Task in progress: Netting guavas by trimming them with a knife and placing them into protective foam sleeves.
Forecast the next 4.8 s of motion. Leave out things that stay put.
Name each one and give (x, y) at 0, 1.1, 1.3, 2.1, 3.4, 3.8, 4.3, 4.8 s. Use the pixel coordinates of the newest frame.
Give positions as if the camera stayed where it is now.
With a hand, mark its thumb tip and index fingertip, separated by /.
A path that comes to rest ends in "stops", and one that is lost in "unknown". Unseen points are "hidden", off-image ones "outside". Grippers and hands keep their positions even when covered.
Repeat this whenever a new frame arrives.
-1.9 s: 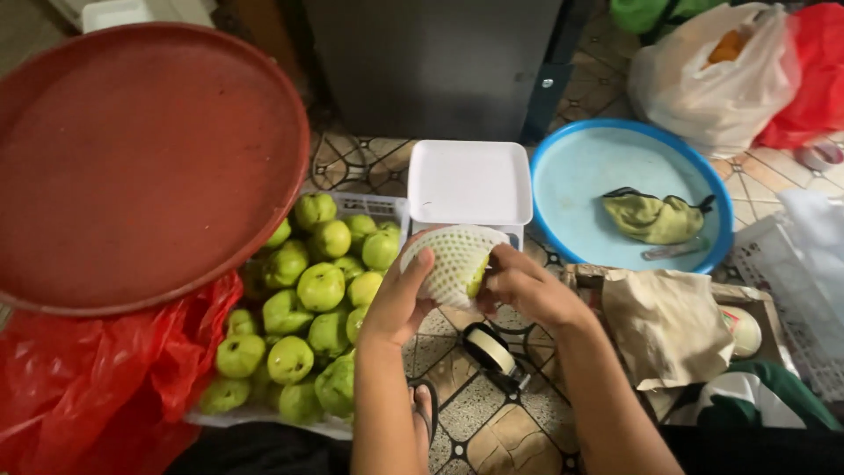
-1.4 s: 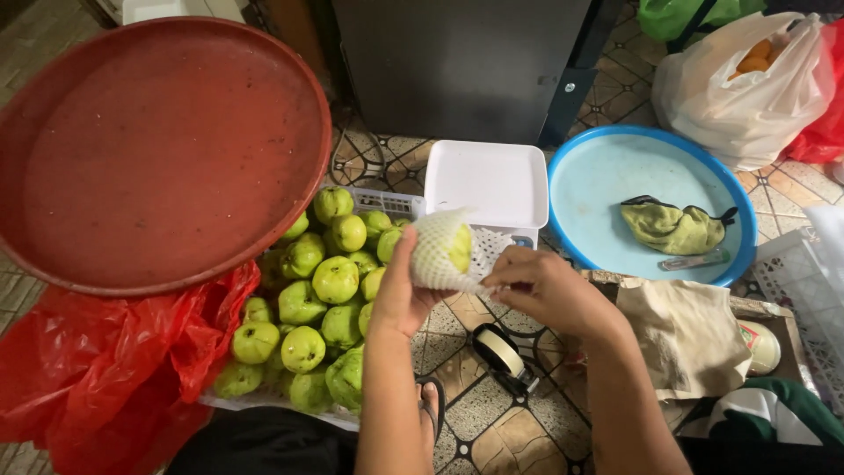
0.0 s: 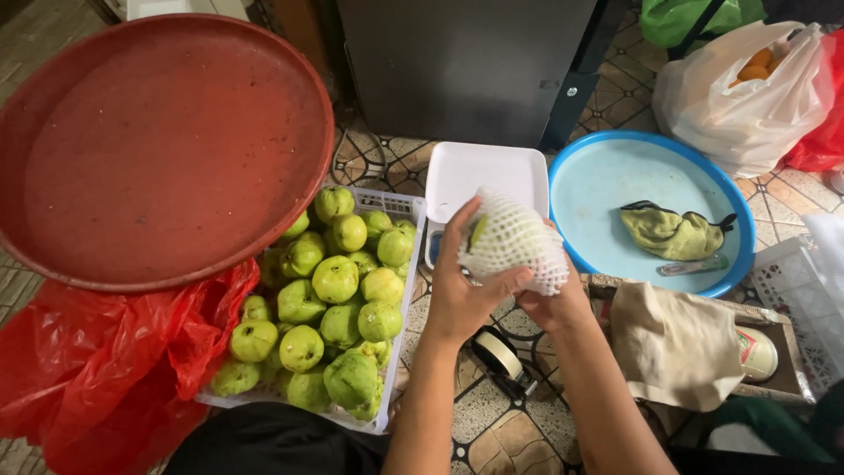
green guava: (498, 241) (469, 235) (468, 235) (420, 241) (517, 234) (529, 235) (451, 236) (430, 243)
white foam net sleeve: (513, 244) (480, 239) (476, 238) (425, 241) (534, 231) (554, 231) (473, 229) (478, 224)
left hand: (533, 279)/(475, 197) (426, 241)/(433, 210) (437, 235)/(412, 204) (360, 241)/(392, 207) (518, 254)/(482, 214) (530, 250)/(477, 202) (417, 230)/(437, 214) (406, 245)/(417, 212)
right hand: (507, 276)/(523, 210) (481, 259)/(483, 207) (476, 255)/(476, 207) (498, 221)/(483, 209) (541, 250)/(540, 219) (546, 252)/(552, 200) (524, 260)/(506, 215) (735, 248)/(754, 242)

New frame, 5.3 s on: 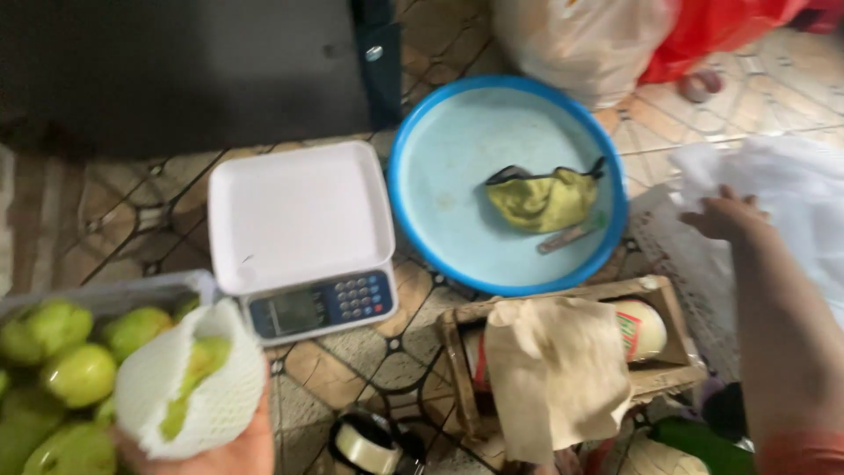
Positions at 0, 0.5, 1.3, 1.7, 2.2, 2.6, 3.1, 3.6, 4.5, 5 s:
green guava: (189, 383) (217, 403) outside outside outside (430, 285) (376, 303) (248, 323) (145, 458) outside
white foam net sleeve: (189, 380) outside hidden hidden outside (370, 372) outside stops
white foam net sleeve: hidden (517, 169) outside outside outside (448, 332) (411, 404) (283, 426) outside outside
left hand: (131, 395)/(150, 336) (131, 440)/(188, 354) outside outside (154, 437)/(146, 428) (137, 449)/(130, 420) (269, 446)/(279, 405) outside outside outside
right hand: (677, 215)/(696, 203) (563, 148)/(542, 128) (225, 440)/(208, 432) outside/(145, 423) outside/(216, 455) (447, 260)/(420, 278) (405, 296)/(367, 298) (305, 304)/(257, 352) outside/(162, 405) outside/(109, 423)

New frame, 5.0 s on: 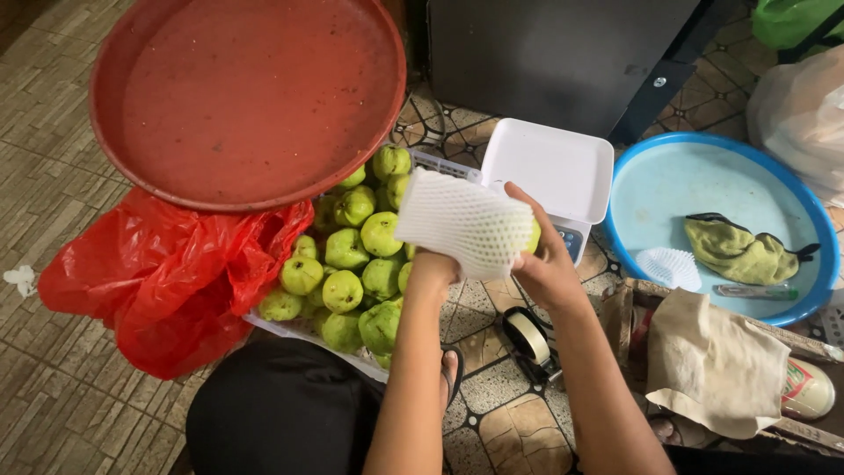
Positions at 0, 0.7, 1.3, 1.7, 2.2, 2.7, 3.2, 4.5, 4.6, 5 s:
green guava: (506, 232) (503, 222) (510, 227) (514, 228) (488, 233) (528, 209) (530, 208) (513, 194) (501, 195) (527, 191)
white foam net sleeve: (464, 223) (466, 200) (466, 192) (491, 214) (480, 216) (513, 191) (527, 197) (512, 194) (501, 195) (526, 194)
left hand: (467, 214)/(454, 199) (517, 221)/(476, 186) (504, 213)/(504, 207) (526, 232)/(492, 179) (469, 213)/(464, 189) (535, 227)/(538, 209) (531, 226)/(504, 172) (474, 238)/(450, 184) (455, 232)/(434, 180) (468, 230)/(468, 181)
right hand: (510, 265)/(510, 183) (538, 207)/(520, 189) (495, 255)/(504, 197) (504, 261)/(513, 190) (495, 235)/(496, 197) (517, 233)/(537, 191) (523, 212)/(535, 200) (502, 218)/(560, 179) (500, 224)/(560, 174) (533, 228)/(592, 189)

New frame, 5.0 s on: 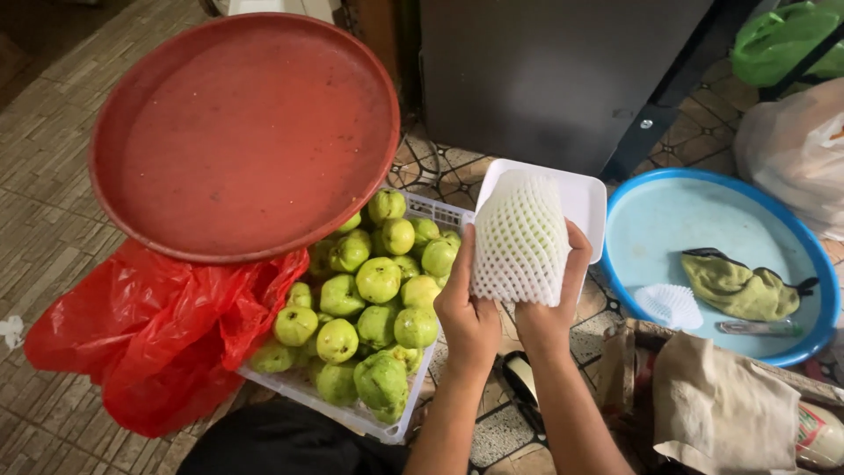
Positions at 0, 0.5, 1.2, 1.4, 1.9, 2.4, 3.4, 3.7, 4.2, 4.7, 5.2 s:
green guava: (522, 235) (562, 239) (518, 257) (516, 252) (505, 249) (518, 253) (520, 259) (516, 264) (496, 253) (492, 249) (480, 248)
white foam net sleeve: (521, 237) (560, 244) (528, 264) (527, 260) (513, 239) (525, 244) (522, 247) (514, 251) (503, 242) (506, 244) (498, 247)
left hand: (466, 274)/(465, 227) (508, 281)/(519, 238) (475, 274)/(480, 210) (493, 283)/(481, 219) (541, 290)/(459, 213) (553, 297)/(483, 215) (552, 323)/(476, 215) (521, 293)/(485, 221) (510, 272)/(461, 217) (494, 252)/(455, 207) (478, 263)/(479, 221)
right hand: (530, 270)/(585, 231) (555, 267)/(619, 246) (582, 244)/(581, 209) (592, 242)/(572, 210) (588, 240)/(533, 213) (560, 272)/(526, 204) (562, 250)/(522, 223) (551, 247)/(512, 215) (540, 247)/(532, 228) (536, 246)/(536, 226) (589, 227)/(571, 241)

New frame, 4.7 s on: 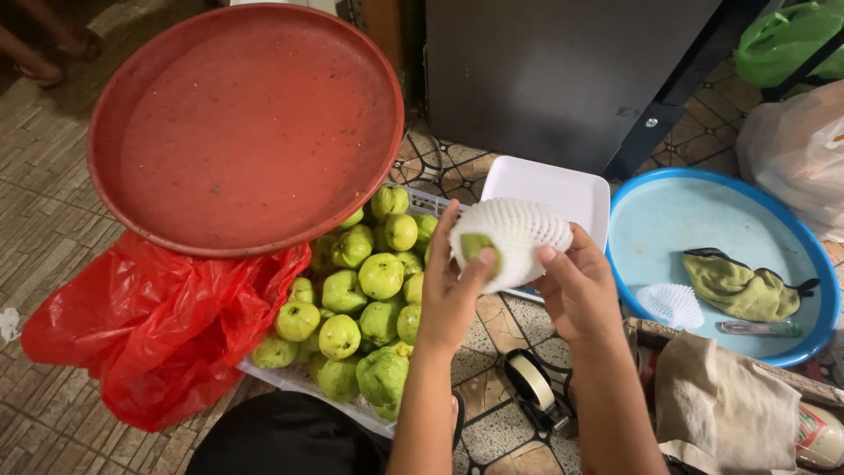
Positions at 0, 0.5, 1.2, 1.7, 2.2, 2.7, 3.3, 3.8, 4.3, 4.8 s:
green guava: (496, 247) (483, 246) (513, 262) (515, 257) (514, 253) (499, 246) (495, 249) (482, 251) (471, 252) (486, 256)
white foam net sleeve: (510, 241) (502, 245) (528, 266) (524, 258) (525, 255) (512, 250) (509, 240) (492, 243) (478, 242) (491, 251)
left hand: (498, 250)/(458, 203) (482, 261)/(482, 218) (519, 289)/(505, 228) (500, 261)/(493, 227) (509, 266)/(498, 228) (485, 253)/(473, 218) (472, 243)/(471, 228) (449, 237)/(466, 240) (441, 246)/(452, 228) (449, 251)/(472, 236)
right hand: (541, 244)/(540, 224) (595, 226)/(576, 239) (544, 254)/(531, 221) (534, 258)/(526, 223) (523, 261)/(516, 226) (535, 261)/(530, 226) (590, 230)/(523, 222) (573, 227)/(515, 228) (611, 196)/(598, 201) (715, 326)/(722, 328)

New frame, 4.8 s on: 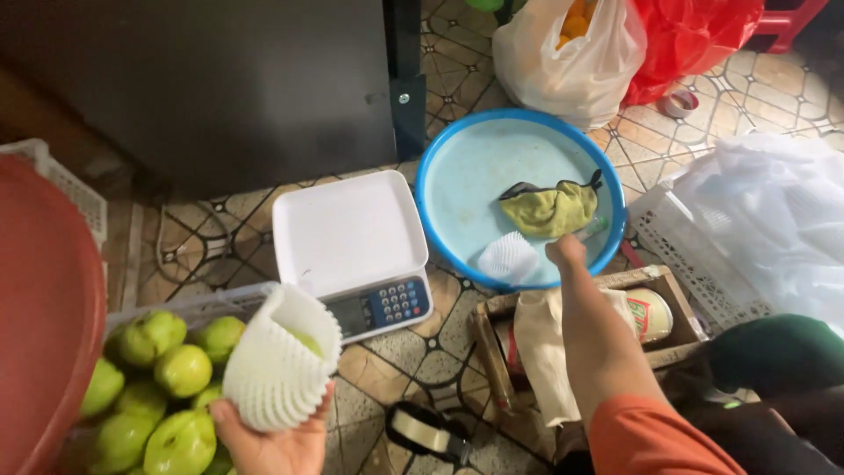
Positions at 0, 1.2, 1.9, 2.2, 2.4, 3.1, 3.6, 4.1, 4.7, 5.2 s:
green guava: (280, 369) (304, 342) (296, 348) (231, 391) (174, 434) (144, 468) (205, 448) (277, 449) outside (292, 465)
white foam net sleeve: (508, 259) (508, 259) (500, 226) (501, 252) stops
white foam net sleeve: (282, 359) (307, 328) (300, 332) (231, 370) (174, 409) (142, 442) (208, 421) (281, 428) outside (286, 454)
green utility knife: (589, 231) (578, 251) (516, 194) (395, 270) (362, 333) (255, 401) outside (332, 443) outside (255, 458)
left hand: (214, 412)/(253, 350) (248, 373)/(285, 326) (231, 397)/(270, 332) (145, 444)/(201, 377) outside/(130, 421) outside/(100, 445) outside/(155, 418) outside/(226, 428) outside/(246, 443) (277, 474)/(272, 393)
right hand: (554, 246)/(560, 242) (556, 244)/(571, 245) (523, 182)/(530, 186) (412, 244)/(385, 234) (393, 300)/(369, 281) (365, 333)/(344, 314) (332, 404)/(319, 355) (346, 369)/(351, 347) (290, 444)/(306, 410) (301, 403)/(312, 377)

